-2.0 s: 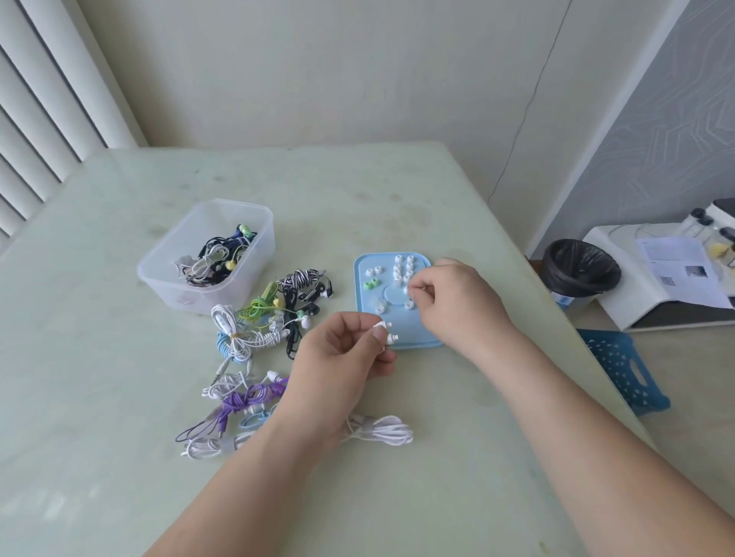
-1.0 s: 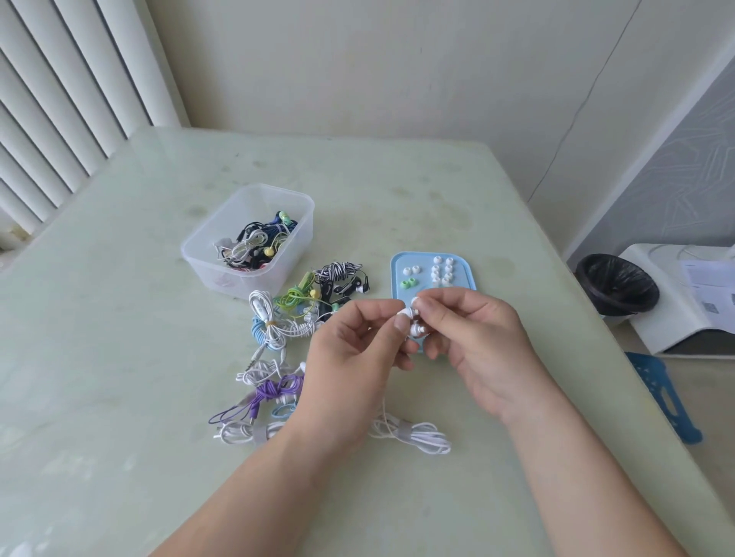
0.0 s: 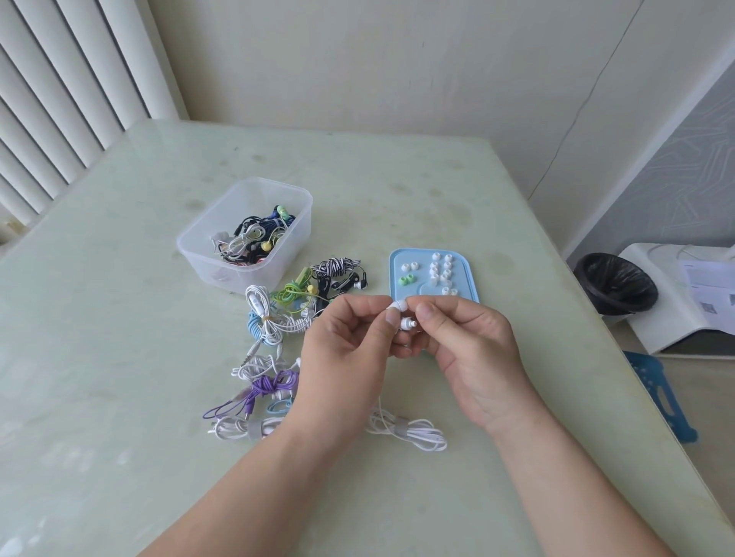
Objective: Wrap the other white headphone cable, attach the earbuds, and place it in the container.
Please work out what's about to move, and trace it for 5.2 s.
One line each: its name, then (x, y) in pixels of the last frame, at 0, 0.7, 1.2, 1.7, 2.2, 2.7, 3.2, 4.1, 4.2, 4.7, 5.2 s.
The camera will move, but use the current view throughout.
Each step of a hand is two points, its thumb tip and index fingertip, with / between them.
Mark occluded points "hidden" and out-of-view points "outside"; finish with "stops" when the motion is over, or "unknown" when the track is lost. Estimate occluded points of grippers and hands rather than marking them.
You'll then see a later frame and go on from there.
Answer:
white earphones: (404, 428) (403, 429) (404, 425) (403, 428) (403, 428) (402, 428) (402, 426) (398, 349) (372, 329) (262, 200) (266, 208)
translucent white ear tip: (402, 306) (394, 303) (379, 293) (382, 298) (388, 300) (389, 302) (383, 298) hidden hidden hidden hidden
left hand: (393, 313)/(396, 310) (394, 318)/(389, 306) (381, 313)/(372, 294) (391, 319)/(378, 295) (394, 320)/(381, 296) (396, 320)/(381, 297) (391, 317)/(377, 296) (382, 337)/(385, 321) (363, 314)/(370, 299) (254, 201)/(245, 192) (243, 216)/(239, 219)
right hand: (421, 309)/(406, 307) (443, 289)/(426, 289) (415, 307)/(418, 313) (411, 313)/(414, 296) (416, 315)/(408, 304) (412, 318)/(408, 310) (420, 297)/(407, 304) (390, 352)/(398, 372) (371, 327)/(384, 332) (302, 172)/(300, 205) (309, 203)/(307, 209)

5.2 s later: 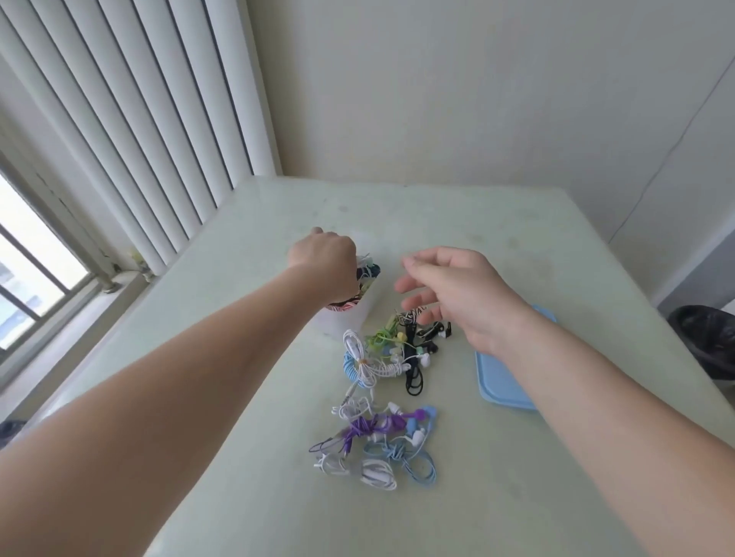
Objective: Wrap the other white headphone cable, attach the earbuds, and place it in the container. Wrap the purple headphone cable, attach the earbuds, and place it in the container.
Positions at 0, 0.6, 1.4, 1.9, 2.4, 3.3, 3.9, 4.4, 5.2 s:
white earphones: (361, 261) (350, 271) stops
purple earphones: (367, 427) (390, 430) (397, 380) (439, 405) (480, 430) (528, 429) (529, 434) (525, 439) (526, 443)
clear ear tip: hidden (556, 372) (556, 372) (556, 372) (556, 372) (556, 372) (552, 378) (547, 383) (551, 386)
left hand: (339, 268)/(336, 270) (393, 482)/(392, 436) (381, 396)/(371, 384) (471, 364)/(460, 394) (496, 380)/(504, 374) (536, 387)/(542, 392) (537, 389)/(545, 390) (533, 389)/(530, 377) (538, 390)/(535, 382)
right hand: (408, 263)/(404, 267) (409, 445)/(414, 428) (434, 382)/(423, 381) (482, 394)/(457, 378) (540, 396)/(529, 404) (577, 364)/(573, 369) (559, 377)/(556, 376) (556, 391)/(543, 375) (558, 395)/(557, 386)

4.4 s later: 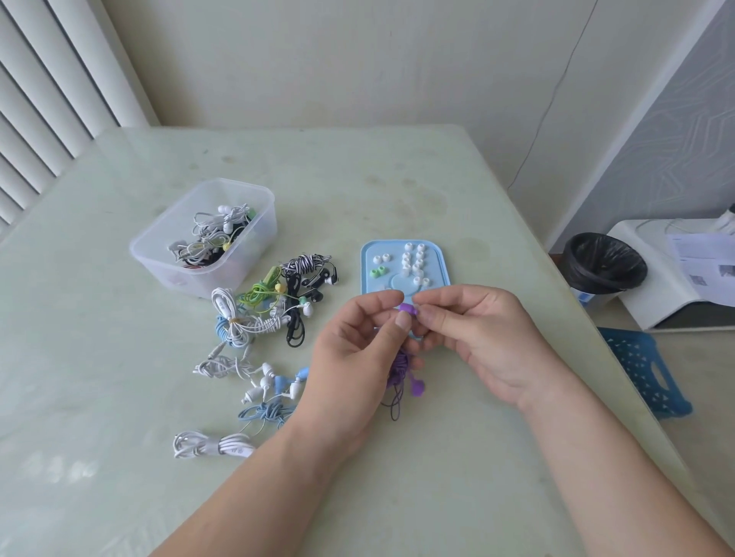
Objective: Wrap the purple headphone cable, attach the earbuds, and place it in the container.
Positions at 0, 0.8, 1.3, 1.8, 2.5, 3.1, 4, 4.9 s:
purple earphones: (400, 366) (397, 369) (396, 366) (394, 366) (395, 370) (366, 329) (389, 371) (382, 364)
clear ear tip: (416, 309) (414, 310) (408, 308) (406, 305) (406, 305) (335, 273) hidden hidden
left hand: (402, 317)/(402, 306) (404, 316)/(404, 310) (401, 312)/(401, 309) (399, 313)/(400, 307) (400, 318)/(403, 301) (344, 283)/(342, 265) (389, 316)/(411, 314) (381, 313)/(387, 313)
right hand: (421, 314)/(415, 302) (420, 318)/(420, 309) (414, 317)/(414, 307) (414, 312)/(413, 304) (417, 310)/(411, 299) (373, 383)/(391, 287) (411, 316)/(413, 300) (425, 287)/(424, 288)

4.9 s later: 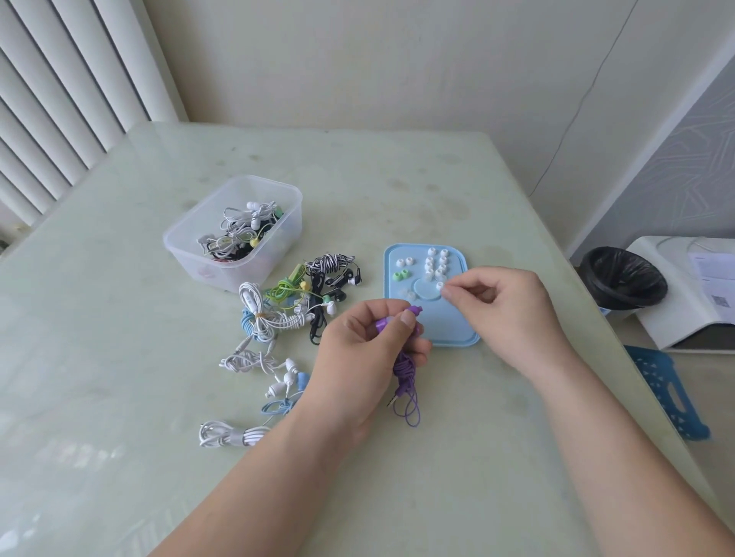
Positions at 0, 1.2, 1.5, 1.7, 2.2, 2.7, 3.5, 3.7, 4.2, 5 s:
purple earphones: (404, 368) (402, 364) (404, 365) (404, 366) (403, 368) (402, 367) (399, 365) (402, 366) (401, 369) (351, 292)
clear ear tip: (441, 286) (415, 303) (419, 304) (422, 305) (422, 306) (415, 303) (412, 300) (419, 298) (423, 301) (356, 261)
left hand: (406, 316)/(411, 317) (402, 309)/(410, 307) (407, 309)/(415, 309) (409, 311)/(417, 310) (408, 310)/(416, 313) (401, 310)/(409, 308) (397, 308)/(406, 304) (404, 309)/(412, 305) (407, 312)/(416, 309) (340, 266)/(347, 262)
right hand: (449, 293)/(449, 294) (422, 313)/(420, 301) (424, 308)/(426, 294) (427, 307)/(433, 296) (426, 313)/(428, 310) (421, 312)/(424, 303) (420, 315)/(415, 300) (426, 300)/(426, 296) (430, 309)/(424, 296) (373, 286)/(372, 281)

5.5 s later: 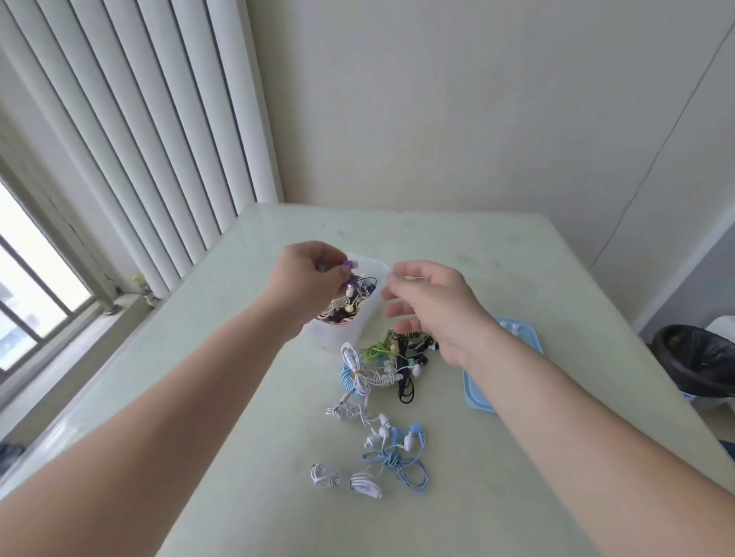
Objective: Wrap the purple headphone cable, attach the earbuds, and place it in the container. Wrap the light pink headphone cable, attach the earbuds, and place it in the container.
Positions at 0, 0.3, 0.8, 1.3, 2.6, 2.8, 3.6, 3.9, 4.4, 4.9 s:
purple earphones: (342, 273) (348, 308) (340, 316) stops
light pink earphones: (347, 480) (347, 480) (347, 480) (383, 394) (492, 429) (481, 431) (497, 455) stops
translucent white ear tip: hidden hidden (524, 361) (524, 361) (524, 361) (524, 361) (524, 361) (512, 364) (489, 369) (495, 374)
left hand: (344, 273)/(346, 270) (340, 299)/(351, 291) (370, 464)/(372, 439) (395, 405)/(388, 401) (508, 375)/(509, 387) (493, 380)/(491, 385) (482, 383)/(485, 376) (473, 378)/(477, 373) (474, 374)/(477, 370) (479, 377)/(482, 375)
right hand: (390, 277)/(392, 271) (399, 293)/(395, 288) (393, 450)/(404, 433) (417, 452)/(401, 385) (524, 379)/(519, 393) (518, 394)/(519, 391) (509, 393)/(512, 396) (493, 365)/(491, 366) (496, 375)/(494, 363) (504, 378)/(495, 369)

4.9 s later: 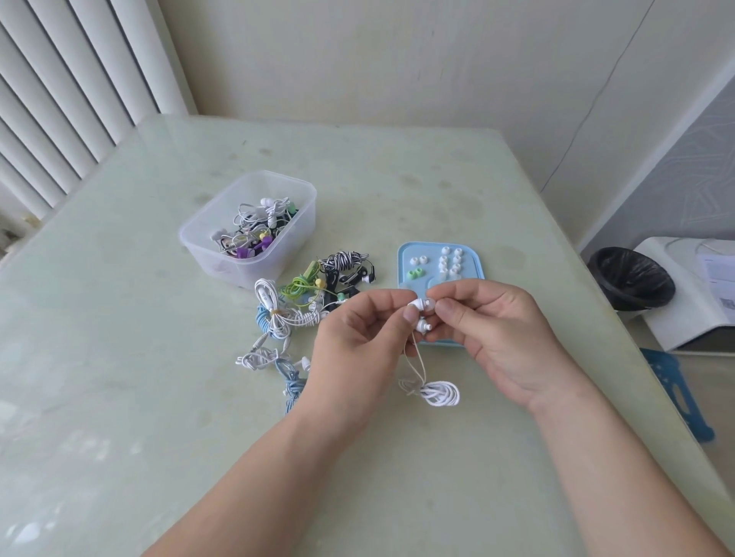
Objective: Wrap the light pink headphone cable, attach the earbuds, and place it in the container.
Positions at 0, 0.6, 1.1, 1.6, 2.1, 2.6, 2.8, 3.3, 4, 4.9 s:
light pink earphones: (430, 389) (398, 395) (400, 388) (404, 385) (403, 384) (404, 379) (401, 381) (391, 370) stops
translucent white ear tip: (430, 304) (438, 323) (431, 310) (427, 306) (423, 306) (418, 300) (413, 300) (381, 279) (390, 283) (394, 285)
translucent white ear tip: (420, 292) (420, 292) (420, 292) hidden hidden hidden hidden hidden (405, 296) (403, 295)
left hand: (411, 309)/(415, 307) (422, 325)/(429, 329) (413, 317)/(417, 312) (414, 314)/(413, 311) (407, 313)/(409, 310) (404, 308)/(408, 305) (402, 311)/(405, 304) (381, 301)/(377, 286) (389, 304)/(379, 282) (394, 301)/(380, 286)
right hand: (438, 308)/(429, 299) (441, 325)/(435, 316) (441, 314)/(434, 303) (436, 313)/(434, 302) (429, 311)/(425, 308) (429, 307)/(422, 304) (439, 305)/(421, 303) (403, 285)/(400, 285) (418, 304)/(413, 294) (412, 307)/(407, 294)

